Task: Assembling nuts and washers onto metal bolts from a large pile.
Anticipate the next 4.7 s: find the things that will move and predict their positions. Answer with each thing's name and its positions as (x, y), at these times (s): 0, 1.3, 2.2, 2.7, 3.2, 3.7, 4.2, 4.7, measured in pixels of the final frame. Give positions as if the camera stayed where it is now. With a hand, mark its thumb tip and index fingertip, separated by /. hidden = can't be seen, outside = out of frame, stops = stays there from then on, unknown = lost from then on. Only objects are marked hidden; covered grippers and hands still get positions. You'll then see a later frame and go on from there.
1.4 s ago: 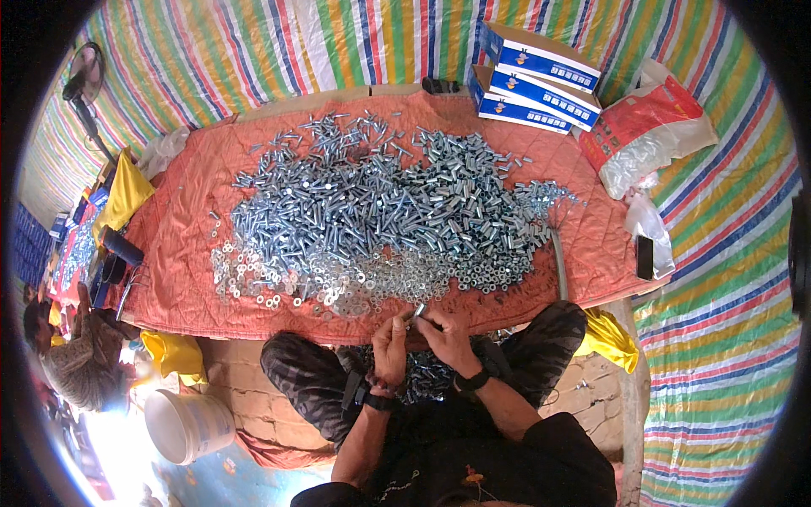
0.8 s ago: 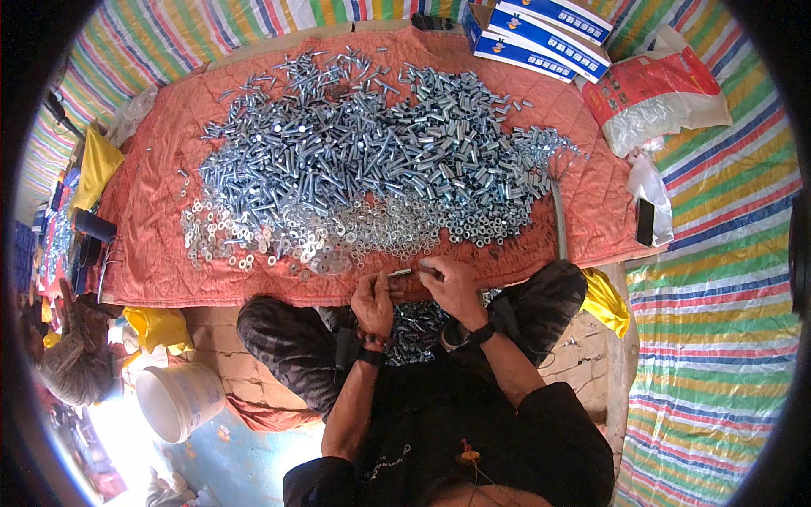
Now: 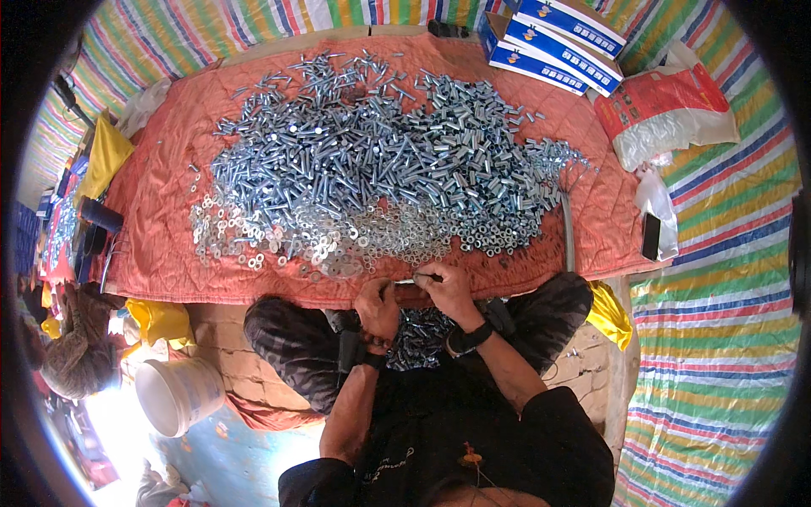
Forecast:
silver metal bolt: (402, 281) (357, 291) (350, 292) (346, 286) (330, 280) (357, 288) (369, 285) (382, 281)
left hand: (390, 284)/(388, 281) (359, 294)/(362, 283) (351, 292)/(358, 286) (347, 288)/(353, 284) (332, 284)/(338, 280) (358, 289)/(364, 283) (369, 288)/(374, 281) (382, 286)/(383, 277)
right hand: (417, 280)/(418, 274) (370, 274)/(373, 265) (382, 279)/(384, 263) (388, 272)/(390, 265) (402, 341)/(406, 329) (392, 282)/(400, 278) (431, 258)/(431, 254) (457, 257)/(457, 253)

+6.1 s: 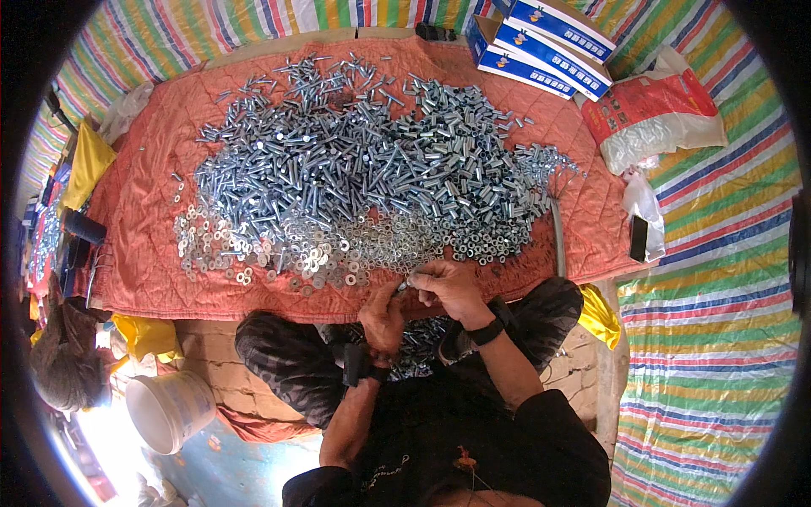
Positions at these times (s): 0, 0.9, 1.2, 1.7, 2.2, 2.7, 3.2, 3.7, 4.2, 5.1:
small hex nut: hidden hidden (442, 250) (411, 285) (411, 288) stops
right hand: (416, 277)/(414, 278) (444, 248)/(451, 235) (440, 252)/(445, 246) (417, 291)/(417, 282) (419, 292)/(412, 277) (418, 292)/(412, 281) (421, 294)/(408, 284) (410, 297)/(418, 284) (407, 300)/(416, 287) (407, 307)/(409, 296)

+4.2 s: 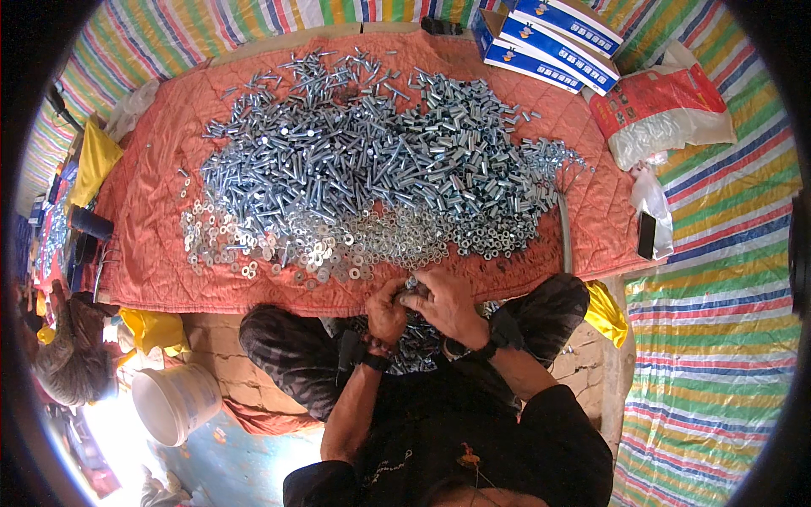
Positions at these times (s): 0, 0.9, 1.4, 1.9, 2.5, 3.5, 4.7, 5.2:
silver metal bolt: hidden hidden hidden hidden hidden hidden (387, 304) (397, 281)
silver metal sleeve: hidden hidden hidden hidden hidden hidden (430, 212) (417, 278)
left hand: (401, 295)/(409, 283) (401, 293)/(405, 281) (404, 290)/(407, 280) (422, 310)/(424, 301) (392, 210)/(403, 199) (383, 222)/(370, 199) (375, 297)/(377, 293) (380, 276)/(385, 272)
right hand: (410, 295)/(420, 282) (410, 302)/(413, 291) (418, 302)/(420, 293) (427, 287)/(433, 278) (424, 286)/(427, 274) (428, 274)/(429, 272) (430, 220)/(439, 213) (425, 283)/(427, 271)

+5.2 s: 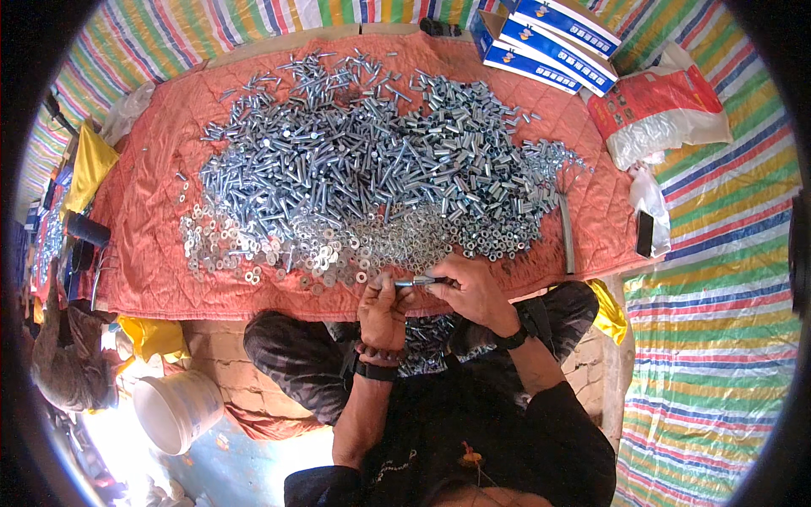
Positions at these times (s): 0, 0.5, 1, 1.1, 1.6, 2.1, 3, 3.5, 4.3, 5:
silver metal bolt: (403, 284) (409, 294) (419, 305) (423, 306) (421, 311) (405, 304) (410, 295) (412, 297) (427, 286) (428, 286)
silver metal sleeve: (424, 280) (426, 296) (423, 305) (426, 306) (419, 315) (404, 310) (407, 300) (408, 301) (423, 289) hidden
flat metal washer: hidden hidden hidden hidden hidden (440, 273) (426, 281) (417, 289) (430, 283) (430, 285)
left hand: (387, 279)/(391, 275) (392, 289)/(395, 287) (401, 299)/(408, 294) (405, 303)/(414, 298) (415, 322)/(419, 315) (404, 313)/(409, 310) (406, 303)/(406, 296) (404, 304)/(407, 296) (419, 295)/(419, 288) (421, 294)/(424, 284)
right hand: (432, 285)/(434, 274) (434, 304)/(431, 291) (430, 311)/(428, 301) (428, 313)/(426, 305) (432, 299)/(432, 291) (441, 271)/(446, 269) (428, 281)/(434, 282) (420, 287)/(420, 287) (441, 273)/(432, 271) (438, 279)/(436, 278)

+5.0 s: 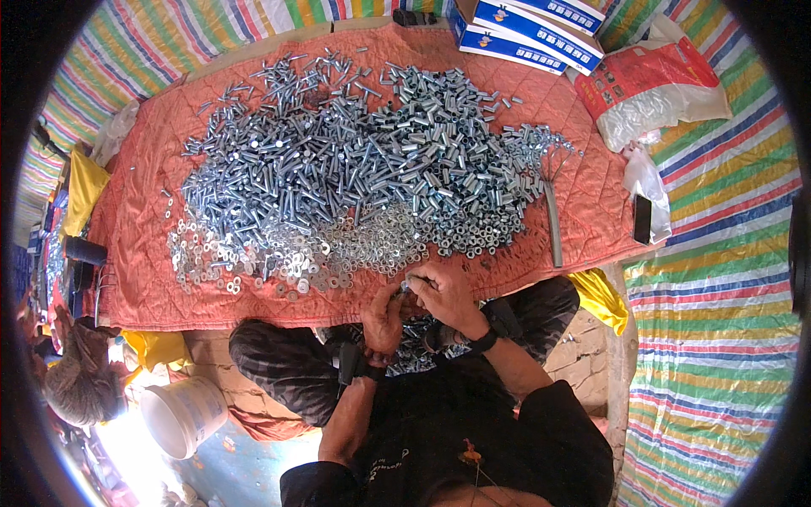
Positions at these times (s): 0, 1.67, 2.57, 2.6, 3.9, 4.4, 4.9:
right hand: (412, 280)/(412, 278) (414, 275)/(411, 279) (410, 286)/(418, 274) (409, 288)/(417, 275) (415, 286)/(415, 273) (420, 277)/(420, 273) (398, 245)/(393, 229)

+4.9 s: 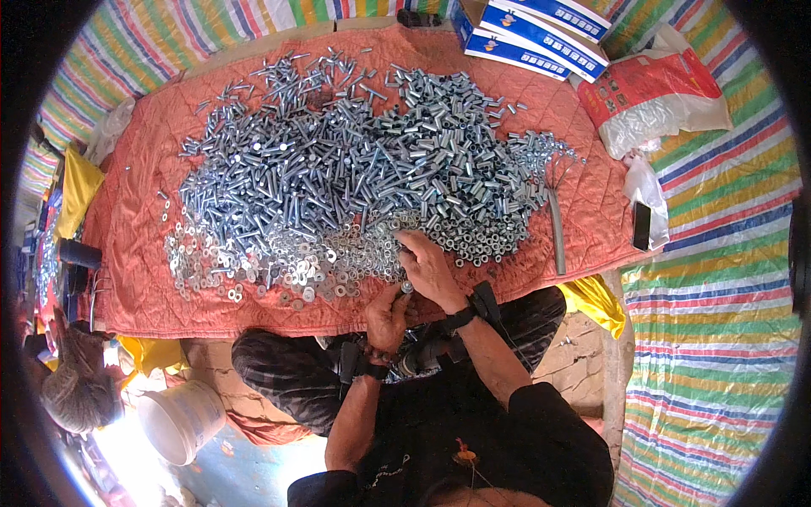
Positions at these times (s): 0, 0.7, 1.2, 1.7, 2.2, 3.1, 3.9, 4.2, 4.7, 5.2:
silver metal bolt: (405, 288) (407, 285) (393, 294) (263, 341) (233, 375) hidden hidden hidden (351, 309) (344, 289)
small hex nut: (407, 286) (408, 283) (394, 293) (265, 341) hidden hidden hidden hidden hidden hidden
left hand: (405, 295)/(406, 284) (407, 295)/(408, 287) (390, 305)/(393, 295) (253, 350)/(259, 340) (221, 384)/(223, 372) (346, 450)/(350, 453) (328, 446)/(325, 452) (353, 399)/(342, 396) (336, 304)/(323, 303) (343, 287)/(332, 294)
right hand: (406, 252)/(401, 235) (429, 252)/(427, 248) (464, 282)/(460, 275) (578, 321)/(576, 301) (543, 394)/(538, 392) (509, 455)/(511, 456) (456, 375)/(470, 389) (436, 340)/(450, 354) (450, 211)/(455, 219) (403, 234)/(412, 232)

